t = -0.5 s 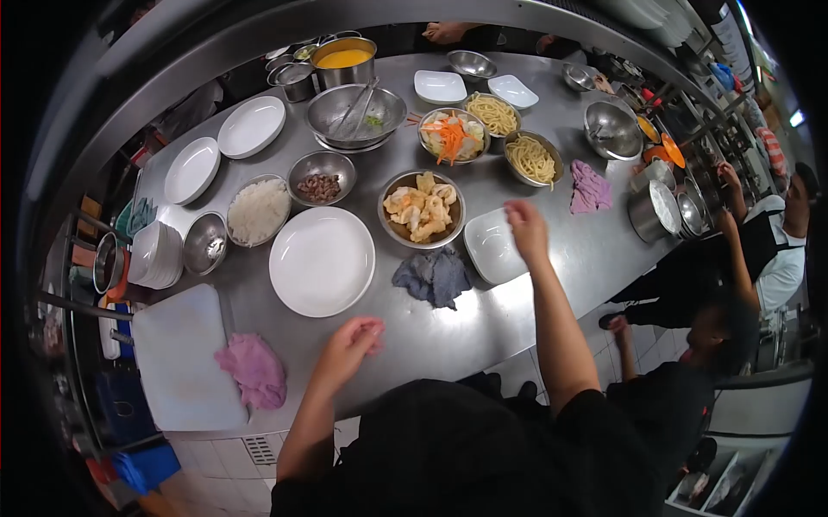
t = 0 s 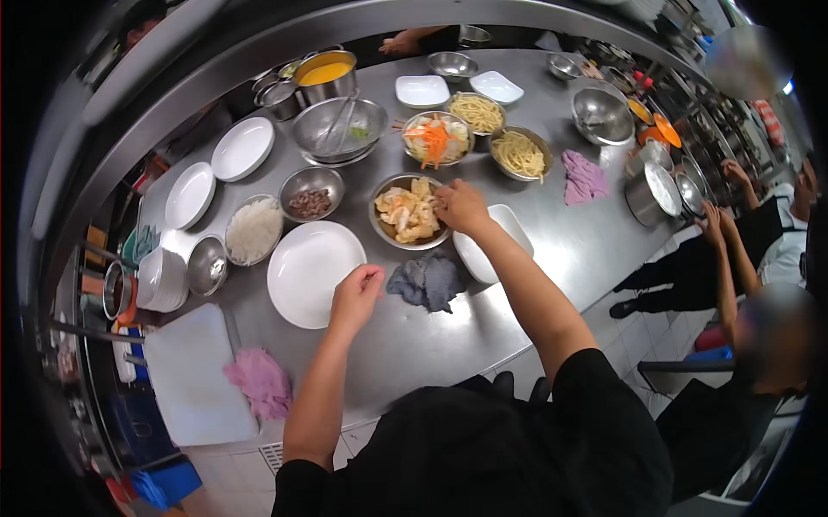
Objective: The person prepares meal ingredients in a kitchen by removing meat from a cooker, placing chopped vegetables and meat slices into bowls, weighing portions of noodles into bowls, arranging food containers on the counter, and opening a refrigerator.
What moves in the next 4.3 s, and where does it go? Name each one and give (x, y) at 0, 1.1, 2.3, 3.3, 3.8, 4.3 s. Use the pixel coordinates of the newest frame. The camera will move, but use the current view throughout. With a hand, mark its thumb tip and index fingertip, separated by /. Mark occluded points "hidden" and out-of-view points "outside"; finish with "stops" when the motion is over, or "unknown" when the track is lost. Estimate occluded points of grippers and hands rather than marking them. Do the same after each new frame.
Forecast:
steel bowl of pale meat pieces: (410, 211) (456, 212) (356, 481) hidden hidden hidden
left hand: (380, 271)/(382, 269) (415, 231)/(406, 227) (306, 504)/(312, 500) unknown
right hand: (443, 203)/(441, 192) (650, 217)/(674, 202) (252, 460)/(253, 453) (147, 507)/(149, 506) outside unknown

